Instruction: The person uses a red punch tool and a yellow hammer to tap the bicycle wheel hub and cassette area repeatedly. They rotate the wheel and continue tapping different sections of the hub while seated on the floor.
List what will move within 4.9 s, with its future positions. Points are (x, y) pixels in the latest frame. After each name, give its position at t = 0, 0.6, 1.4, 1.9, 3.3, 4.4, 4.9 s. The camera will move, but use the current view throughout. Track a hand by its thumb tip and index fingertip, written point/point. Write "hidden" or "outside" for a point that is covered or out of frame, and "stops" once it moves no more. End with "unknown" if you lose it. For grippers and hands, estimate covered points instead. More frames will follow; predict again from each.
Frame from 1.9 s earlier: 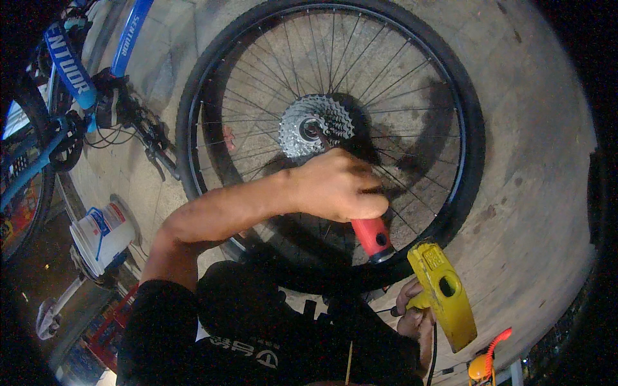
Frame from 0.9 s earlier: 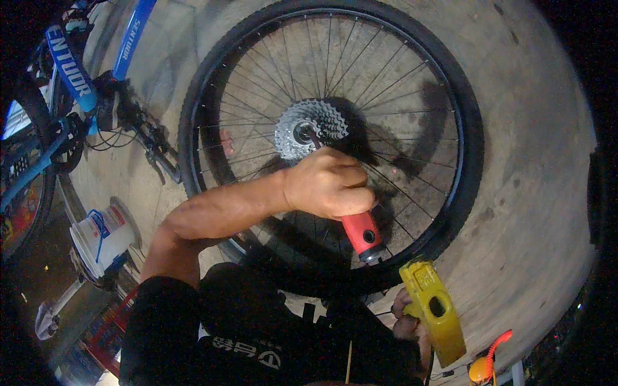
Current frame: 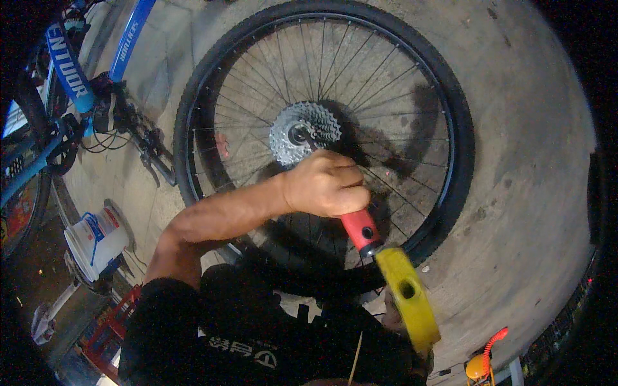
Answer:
yellow hammer: (407, 298) (412, 321) (432, 309) (426, 322) (400, 334) (415, 326) (425, 321)
left hand: (355, 203)/(351, 196) (358, 197)/(354, 187) (356, 200)/(348, 192) (357, 200)/(350, 193) (351, 203)/(348, 196) (354, 194)/(350, 188) (358, 193)/(356, 185)
right hand: (383, 301)/(387, 286) (390, 301)/(386, 295) (404, 311)/(407, 294) (392, 311)/(396, 296) (383, 309)/(382, 299) (387, 311)/(386, 303) (399, 308)/(391, 295)

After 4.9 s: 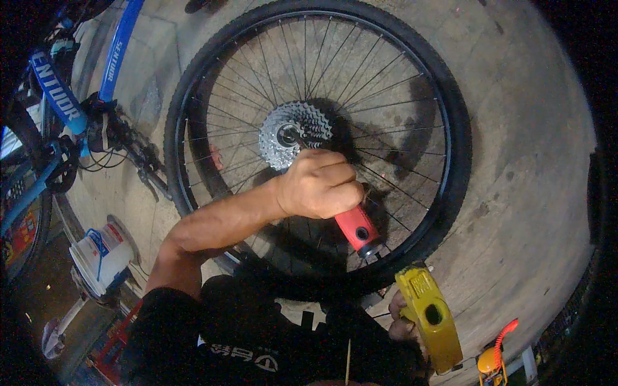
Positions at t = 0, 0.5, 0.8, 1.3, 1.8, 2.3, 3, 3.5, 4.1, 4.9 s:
red-handled punch tool: (346, 210) (349, 209) (349, 208) (351, 209) (347, 217) (355, 219) (355, 205) (337, 204) (340, 209) (347, 199)
yellow hammer: (428, 317) (407, 305) (398, 291) (444, 320) (447, 310) (445, 303) (429, 301) (424, 298) (419, 299) (427, 309)
left hand: (351, 199)/(348, 192) (352, 198)/(348, 192) (348, 201)/(346, 193) (365, 193)/(349, 190) (365, 198)/(345, 196) (363, 206)/(356, 198) (361, 203)/(360, 190) (351, 201)/(348, 189) (348, 198)/(346, 190) (353, 194)/(345, 184)
right hand: (401, 307)/(392, 294) (387, 308)/(384, 304) (388, 293)/(390, 287) (411, 324)/(415, 309) (412, 319)/(417, 307) (411, 310)/(414, 301) (396, 308)/(400, 293) (392, 304)/(395, 288) (385, 300)/(387, 292) (393, 293)/(387, 286)

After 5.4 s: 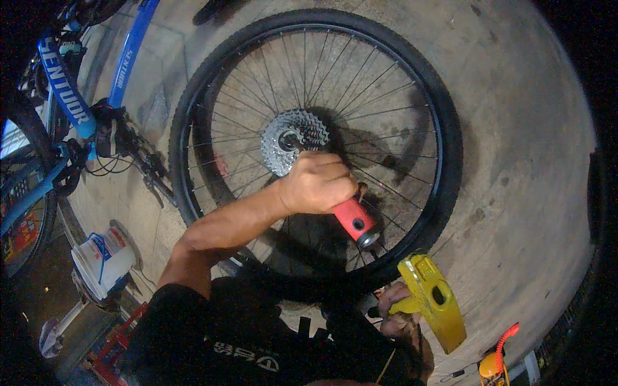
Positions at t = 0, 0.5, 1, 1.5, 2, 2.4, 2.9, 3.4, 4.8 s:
red-handled punch tool: (343, 204) (339, 209) (334, 225) (213, 248) (170, 215) (183, 211) (192, 221) (194, 221) (200, 224)
yellow hammer: (426, 303) (419, 304) (426, 301) (453, 247) stops
bicycle wheel with cassette: (310, 150) (310, 150) (310, 150) (310, 150) (296, 147) (299, 151) (305, 147) (307, 146) (297, 147)
left hand: (354, 195)/(345, 188) (354, 202)/(342, 195) (351, 216)/(340, 208) (228, 234)/(221, 224) (182, 210)/(178, 206) (194, 206)/(190, 202) (203, 218)/(197, 211) (205, 217)/(201, 215) (211, 218)/(208, 213)
right hand: (383, 318)/(395, 299) (390, 317)/(393, 298) (401, 305)/(401, 286) (446, 247)/(453, 245) (432, 228)/(436, 220) (437, 228)/(444, 221) (440, 238)/(453, 228) (443, 236)/(455, 231) (446, 227)/(455, 220)

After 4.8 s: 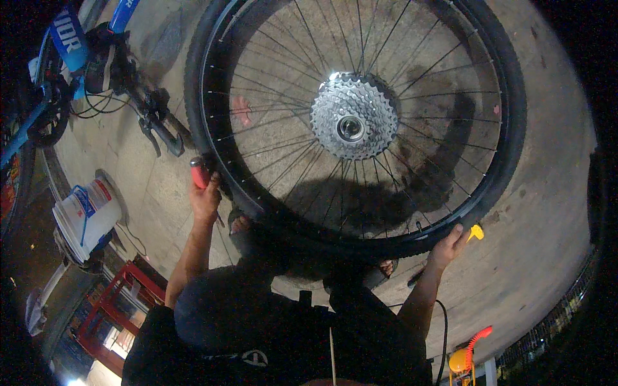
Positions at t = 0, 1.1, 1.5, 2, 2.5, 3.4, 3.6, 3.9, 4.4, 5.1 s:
red-handled punch tool: (201, 179) (197, 180) (184, 154) (183, 110) (186, 107) (409, 255) (412, 227) (409, 224) (425, 217) (447, 194)
yellow hammer: (469, 237) (469, 237) (469, 237) (469, 237) (469, 237) (465, 235) (465, 234) (467, 240) (466, 240) (495, 254)
bicycle wheel with cassette: (354, 114) (354, 114) (354, 114) (355, 101) (361, 106) stops
left hand: (214, 174)/(210, 168) (210, 173)/(204, 169) (201, 148)/(196, 142) (198, 109)/(189, 99) (196, 113)/(187, 99) (401, 257)/(417, 242) (411, 237)/(428, 217) (401, 229)/(418, 209) (418, 230)/(431, 210) (441, 210)/(450, 186)
right hand: (459, 225)/(466, 219) (453, 220)/(462, 222) (425, 227)/(443, 230) (404, 230)/(414, 224) (412, 237)/(425, 233) (459, 237)/(466, 237) (459, 240)/(468, 241) (458, 241)/(468, 243) (456, 242)/(466, 243) (490, 254)/(489, 248)

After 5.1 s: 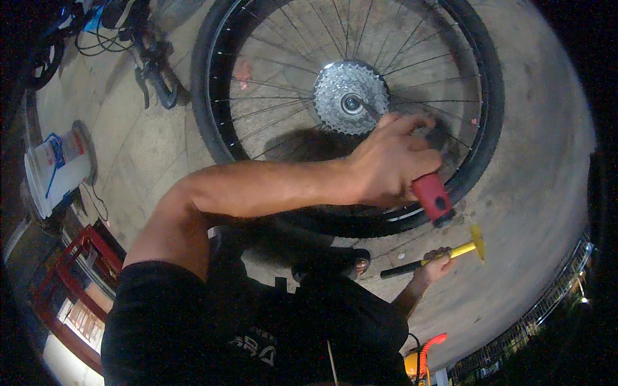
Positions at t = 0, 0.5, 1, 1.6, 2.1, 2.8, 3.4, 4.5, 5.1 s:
red-handled punch tool: (421, 179) (402, 193) (417, 181) (424, 174) (422, 178) (415, 176) (409, 176) stops
yellow hammer: (453, 254) (466, 244) (472, 254) (463, 266) (457, 272) (440, 262) (454, 266) (437, 261) (438, 262)
left hand: (413, 193)/(425, 172) (399, 195)/(405, 182) (407, 193)/(417, 173) (417, 179)/(420, 162) (409, 184)/(412, 164) (404, 185)/(411, 164) (400, 179)/(408, 163) (403, 181)/(407, 165) (404, 176)/(407, 163)
right hand: (448, 252)/(448, 247) (453, 244)/(452, 237) (459, 257)/(458, 240) (440, 282)/(442, 248) (433, 281)/(433, 253) (419, 277)/(417, 253) (430, 276)/(431, 246) (415, 279)/(408, 252) (419, 284)/(410, 254)

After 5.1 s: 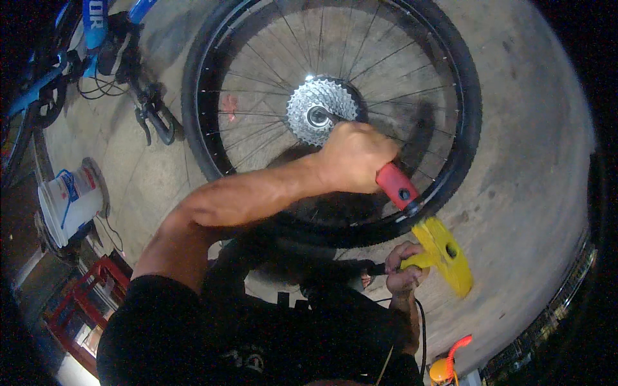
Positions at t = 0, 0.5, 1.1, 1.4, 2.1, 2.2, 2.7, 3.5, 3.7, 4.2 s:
red-handled punch tool: (386, 172) (387, 171) (385, 170) (382, 170) (380, 160) (382, 161) (398, 180) (316, 237) (298, 241) (315, 251)
yellow hammer: (434, 259) (449, 293) (436, 267) (446, 284) (442, 262) (454, 284) (444, 306) (418, 259) (341, 260) (341, 260)
left hand: (381, 175)/(380, 162) (382, 172)/(380, 160) (382, 173)/(379, 160) (381, 174)/(378, 160) (385, 165)/(376, 150) (383, 168)/(375, 154) (391, 185)/(391, 170) (310, 252)/(315, 233) (295, 254)/(296, 236) (305, 263)/(312, 245)
right hand: (415, 284)/(405, 255) (425, 292)/(422, 261) (417, 280)/(405, 258) (417, 285)/(403, 260) (415, 259)/(409, 255) (418, 260)/(411, 258) (457, 258)/(447, 254) (432, 249)/(440, 251) (453, 236)/(462, 237) (344, 132)/(348, 93)

